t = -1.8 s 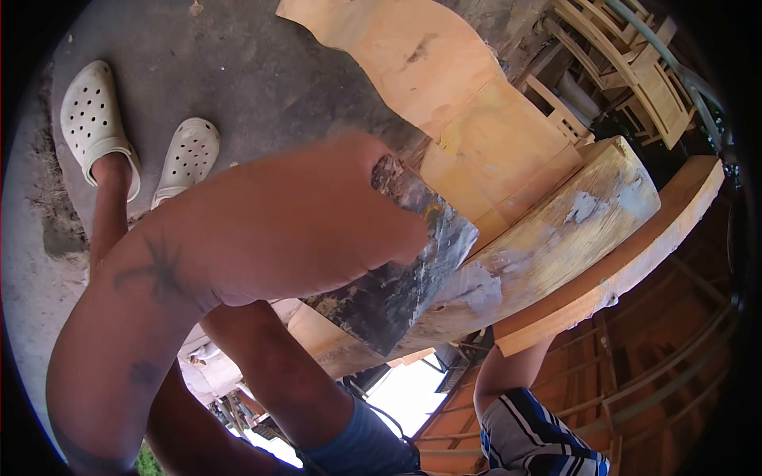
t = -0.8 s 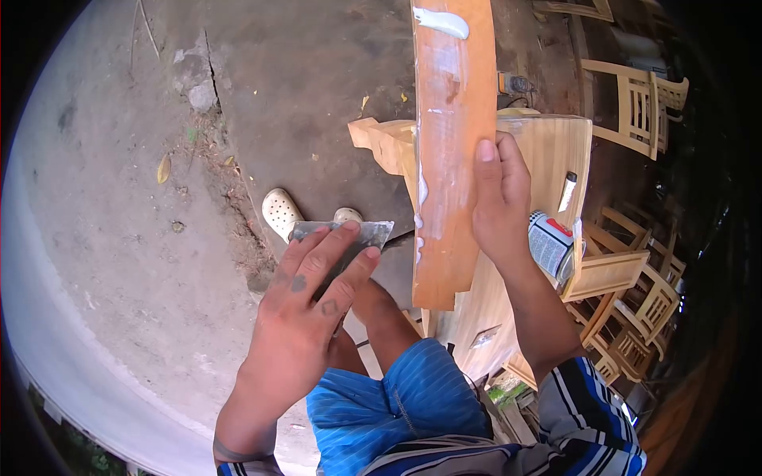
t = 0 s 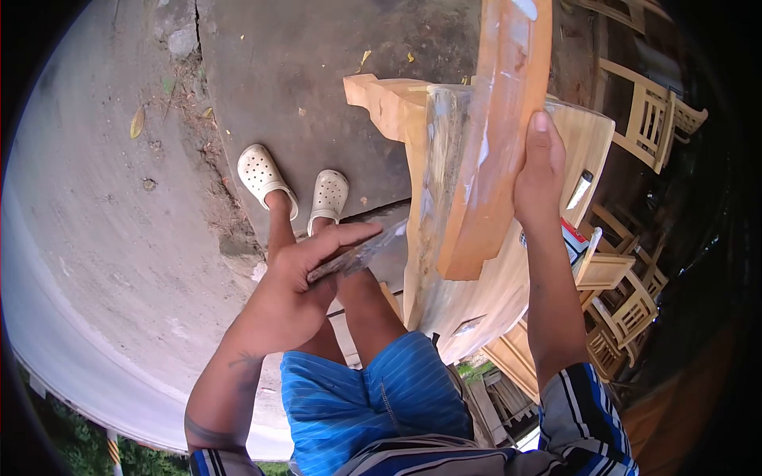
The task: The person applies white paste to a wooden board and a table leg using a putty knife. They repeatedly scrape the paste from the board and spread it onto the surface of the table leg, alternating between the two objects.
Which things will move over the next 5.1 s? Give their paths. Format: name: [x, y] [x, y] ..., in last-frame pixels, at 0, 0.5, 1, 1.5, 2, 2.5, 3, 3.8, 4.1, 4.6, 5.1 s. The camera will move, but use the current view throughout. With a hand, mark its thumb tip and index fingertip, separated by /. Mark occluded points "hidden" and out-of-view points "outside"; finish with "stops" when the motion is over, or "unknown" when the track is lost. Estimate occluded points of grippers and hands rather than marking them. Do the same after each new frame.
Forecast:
metal putty scraper: [357, 253] [388, 216] [397, 224] [414, 222] [416, 229] [404, 242] [403, 229] [419, 230] [402, 226] [408, 225] [415, 233]
wooden board with paste: [500, 137] [535, 138] [535, 136] [534, 141] stops
left hand: [344, 288]/[385, 238] [382, 238]/[393, 198] [391, 239]/[402, 197] [403, 252]/[408, 203] [409, 265]/[410, 214] [399, 277]/[402, 230] [396, 250]/[404, 204] [405, 265]/[411, 212] [395, 254]/[398, 203] [401, 258]/[406, 207] [410, 270]/[418, 221]
right hand: [539, 114]/[506, 118] [555, 120]/[528, 112] [556, 122]/[528, 111] [560, 125]/[531, 109] [556, 129]/[537, 112] [556, 128]/[533, 110] [558, 128]/[535, 109] [559, 130]/[531, 115] [558, 129]/[534, 110] [561, 133]/[540, 111] [560, 129]/[537, 115]

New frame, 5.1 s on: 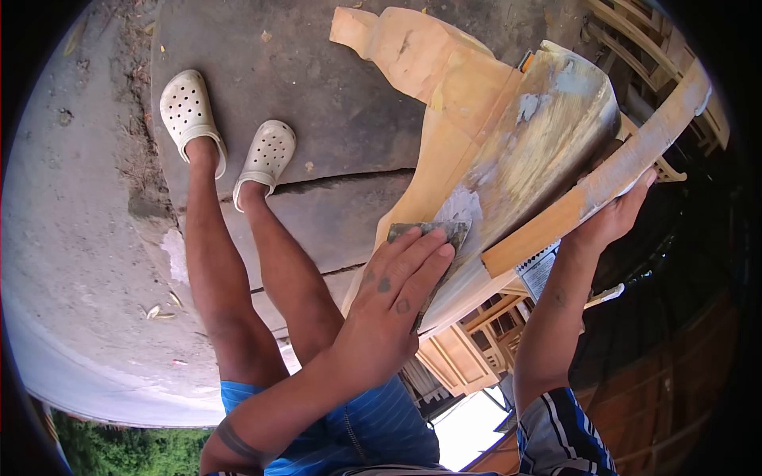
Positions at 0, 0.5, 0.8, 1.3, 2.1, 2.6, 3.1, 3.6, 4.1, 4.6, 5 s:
metal putty scraper: [431, 256] [417, 257] [426, 227] [419, 242] [417, 249] [417, 274] [353, 379] [264, 436] outside outside outside
wooden board with paste: [613, 180] [614, 180] [616, 181] [616, 181] [615, 182] [614, 181] [613, 211] [588, 433] [476, 430] [503, 361] [511, 367]
left hand: [404, 306]/[451, 243] [393, 311]/[435, 251] [397, 283]/[442, 214] [394, 296]/[434, 234] [394, 306]/[434, 244] [400, 317]/[436, 272] [353, 421]/[335, 333] [251, 444]/[304, 455] unknown
right hand: [648, 179]/[623, 147] [649, 178]/[626, 148] [643, 174]/[627, 152] [639, 173]/[632, 150] [644, 175]/[629, 151] [638, 172]/[625, 151] [646, 235]/[614, 195] [653, 402]/[607, 397] [585, 412]/[514, 385] [561, 363]/[524, 338] [557, 372]/[520, 355]

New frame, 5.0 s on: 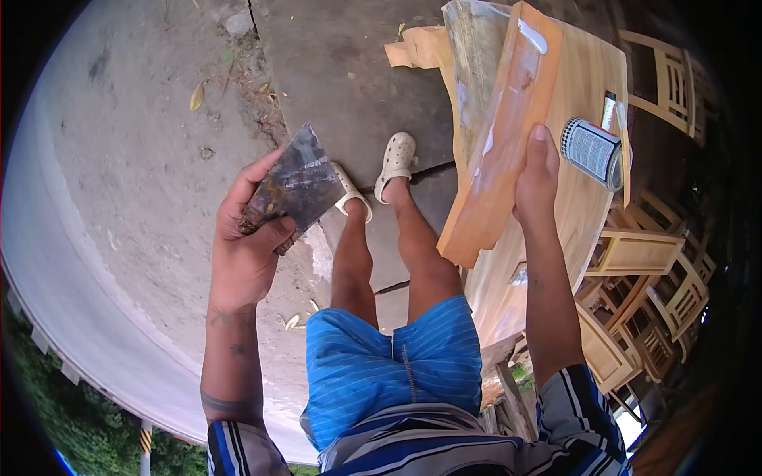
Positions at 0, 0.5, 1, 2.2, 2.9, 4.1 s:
metal putty scraper: [292, 189] [372, 201] [416, 112] [403, 177] [397, 218] [447, 234]
wooden board with paste: [506, 137] [483, 146] [440, 131] [435, 131] [447, 145] [452, 156]
left hand: [292, 226]/[283, 155] [348, 238]/[394, 209] [336, 175]/[423, 116] [340, 225]/[424, 170] [351, 257]/[436, 197] [432, 285]/[478, 278]
right hand: [540, 127]/[514, 134] [521, 138]/[489, 139] [478, 147]/[469, 140] [471, 148]/[458, 139] [488, 138]/[458, 138] [494, 139]/[459, 144]

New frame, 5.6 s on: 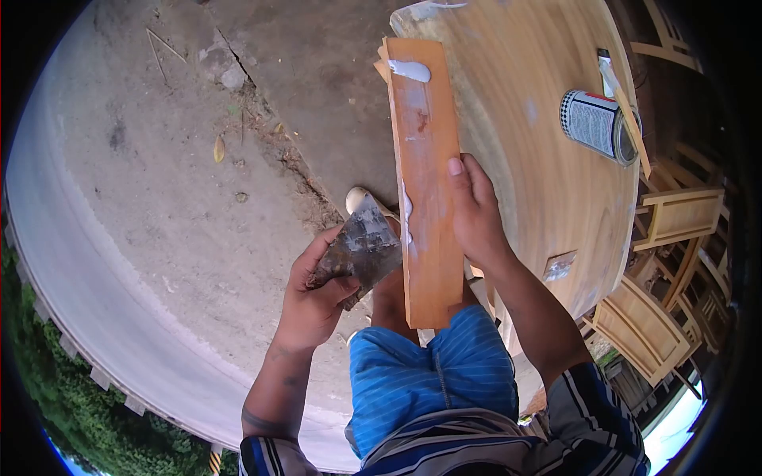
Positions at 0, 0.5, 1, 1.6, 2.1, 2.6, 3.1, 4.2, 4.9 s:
metal putty scraper: [360, 251] [367, 190] [316, 205] [345, 244] [382, 249] [360, 229] [384, 281] [422, 183] [446, 145]
wooden board with paste: [426, 181] [401, 219] [400, 188] [407, 186] [412, 200] [413, 176] [412, 173] [518, 103] [515, 88]
left hand: [354, 287]/[354, 228] [374, 225]/[389, 210] [288, 250]/[323, 176] [326, 278]/[363, 218] [369, 291]/[403, 261] [361, 274]/[388, 235] [354, 304]/[396, 271] [423, 201]/[424, 162] [443, 181]/[444, 136]
right hand: [453, 159]/[437, 164] [430, 204]/[420, 209] [436, 201]/[437, 185] [436, 189]/[434, 180] [438, 163]/[417, 182] [438, 170]/[436, 167] [430, 159]/[433, 166] [516, 76]/[500, 77] [521, 81]/[503, 78]

